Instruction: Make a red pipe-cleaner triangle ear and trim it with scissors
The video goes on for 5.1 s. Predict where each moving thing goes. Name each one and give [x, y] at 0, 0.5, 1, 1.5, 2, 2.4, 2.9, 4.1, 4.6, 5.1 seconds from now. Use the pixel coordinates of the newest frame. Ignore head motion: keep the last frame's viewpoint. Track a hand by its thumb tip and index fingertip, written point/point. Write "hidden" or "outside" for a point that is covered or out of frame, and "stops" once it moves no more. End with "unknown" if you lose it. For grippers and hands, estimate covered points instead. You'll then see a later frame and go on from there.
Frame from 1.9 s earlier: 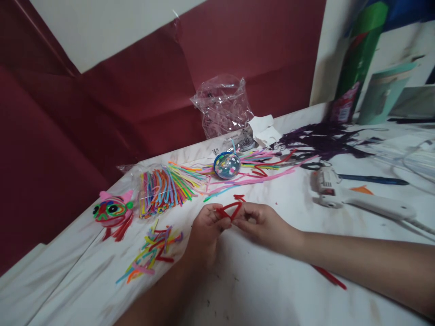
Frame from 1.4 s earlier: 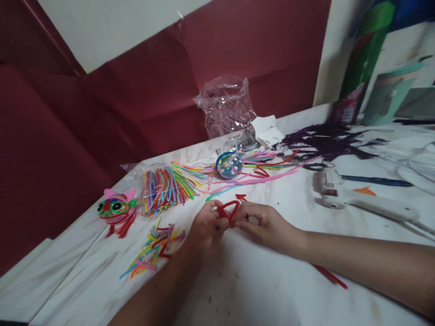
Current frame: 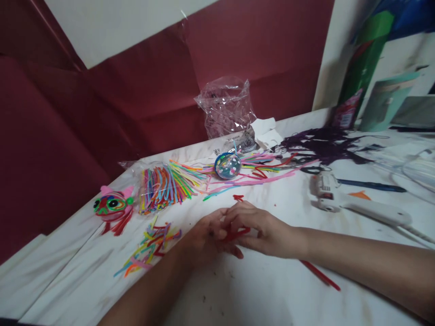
red pipe-cleaner triangle: [235, 235] [228, 214] [228, 210] [226, 211] [229, 214] [229, 214] [229, 214] [228, 213] stops
left hand: [229, 231]/[237, 220] [223, 219]/[226, 220] [224, 217]/[221, 222] [221, 213]/[219, 223] [226, 217]/[221, 227] [225, 216]/[222, 226] [223, 216]/[222, 223] [226, 215]/[225, 219] [228, 216]/[225, 219] [223, 213]/[221, 217]
right hand: [233, 244]/[233, 243] [233, 210]/[237, 213] [234, 217]/[243, 226] [236, 208]/[238, 218] [231, 213]/[236, 220] [235, 210]/[235, 218] [233, 212]/[236, 217] [232, 213]/[237, 219] [231, 216]/[231, 226] [231, 212]/[228, 226]

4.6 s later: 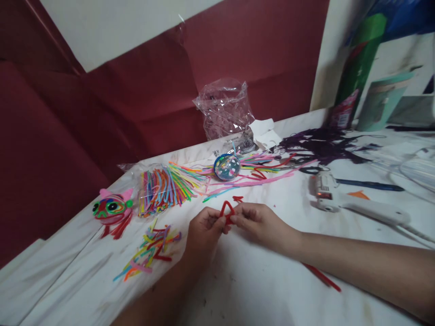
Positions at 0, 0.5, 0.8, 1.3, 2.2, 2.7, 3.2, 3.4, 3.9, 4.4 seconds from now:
red pipe-cleaner triangle: [228, 214] [225, 214] [231, 220] [226, 214] [229, 238] [230, 248] [225, 217] [233, 203] [220, 202] [223, 211]
left hand: [228, 217]/[225, 220] [223, 215]/[221, 219] [231, 220]/[228, 225] [225, 217]/[224, 221] [226, 221]/[225, 224] [231, 236]/[227, 241] [224, 212]/[219, 207] [234, 216]/[228, 214] [220, 206]/[219, 213] [220, 212]/[218, 217]
right hand: [231, 217]/[231, 227] [231, 213]/[228, 228] [231, 215]/[236, 226] [231, 217]/[233, 222] [237, 234]/[239, 239] [238, 244]/[234, 252] [235, 218]/[234, 220] [238, 204]/[240, 208] [238, 181]/[241, 188] [249, 214]/[250, 218]

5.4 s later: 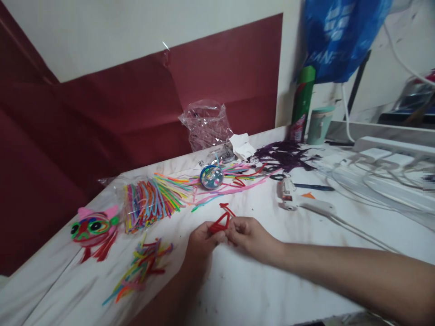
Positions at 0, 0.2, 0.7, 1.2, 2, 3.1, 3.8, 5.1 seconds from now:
red pipe-cleaner triangle: [220, 225] [222, 223] [209, 219] [200, 215] [216, 227] [214, 223] [214, 225] [206, 222]
long red pipe cleaner: [228, 210] [228, 210] [228, 210] [220, 209] [229, 265] [238, 263] [243, 264] [270, 247]
left hand: [224, 235]/[222, 233] [226, 233]/[225, 233] [211, 222]/[208, 225] [203, 218]/[201, 219] [216, 232]/[216, 233] [216, 227]/[215, 226] [215, 228]/[214, 228] [199, 215]/[195, 210]
right hand: [226, 233]/[233, 241] [228, 233]/[235, 241] [235, 204]/[233, 208] [222, 214]/[230, 224] [221, 226]/[228, 233] [224, 217]/[228, 220] [230, 224]/[233, 225] [228, 209]/[234, 212]

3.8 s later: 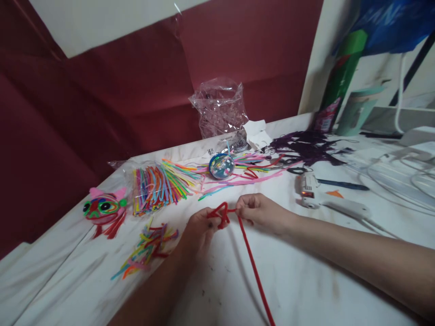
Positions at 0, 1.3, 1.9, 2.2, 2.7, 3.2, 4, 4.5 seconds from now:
red pipe-cleaner triangle: [220, 216] [212, 211] [214, 214] [214, 214] [214, 214] [213, 213] [215, 207] [224, 210]
long red pipe cleaner: [253, 263] [287, 249] [236, 240] [236, 241] [245, 220] [235, 217] [233, 207] [292, 211]
left hand: [222, 220]/[221, 219] [206, 204]/[202, 198] [227, 241]/[224, 250] [227, 238]/[228, 250] [224, 225]/[225, 235] [210, 212]/[214, 202] [216, 208]/[213, 209] [227, 214]/[222, 213]
right hand: [239, 217]/[242, 218] [237, 201]/[245, 205] [247, 235]/[254, 241] [244, 238]/[254, 245] [253, 210]/[249, 211] [244, 213]/[246, 219] [238, 210]/[240, 214] [237, 216]/[241, 221]

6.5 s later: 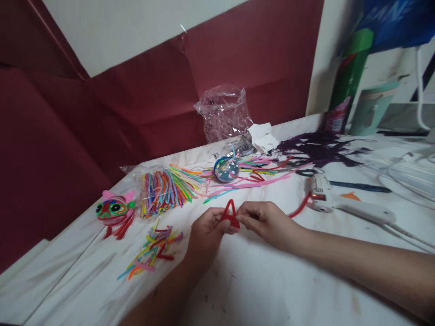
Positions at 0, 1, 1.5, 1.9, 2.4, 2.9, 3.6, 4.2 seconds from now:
red pipe-cleaner triangle: [230, 216] [228, 219] [222, 213] [232, 229] [233, 225] [234, 225] [228, 217] [232, 218]
long red pipe cleaner: [295, 213] [291, 209] [279, 194] [224, 186] [205, 197] [194, 213] [160, 219] [167, 221]
left hand: [232, 220]/[230, 214] [227, 219]/[227, 223] [221, 216]/[222, 219] [222, 237]/[231, 231] [226, 232]/[233, 231] [230, 232]/[234, 233] [223, 216]/[225, 224] [227, 217]/[229, 220]
right hand: [239, 218]/[242, 227] [237, 221]/[237, 226] [240, 215]/[242, 221] [240, 232]/[236, 237] [240, 232]/[237, 234] [238, 231]/[240, 240] [235, 221]/[232, 230] [234, 219]/[237, 230]

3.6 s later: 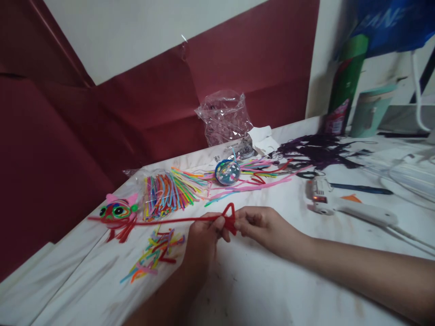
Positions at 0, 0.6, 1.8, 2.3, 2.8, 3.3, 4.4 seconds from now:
red pipe-cleaner triangle: [230, 219] [233, 220] [233, 219] [236, 222] [237, 226] [229, 221] [230, 219]
long red pipe cleaner: [163, 221] [169, 223] [197, 198] [208, 207] [213, 209] [216, 209] [221, 208]
left hand: [224, 218]/[227, 226] [229, 219]/[230, 222] [231, 222]/[231, 225] [233, 224]/[234, 235] [232, 226]/[230, 235] [224, 220]/[223, 229] [225, 221]/[227, 228]
right hand: [236, 223]/[233, 232] [235, 221]/[239, 233] [236, 221]/[242, 229] [237, 225]/[230, 222] [239, 227]/[231, 230] [237, 225]/[239, 229] [234, 223]/[234, 233]

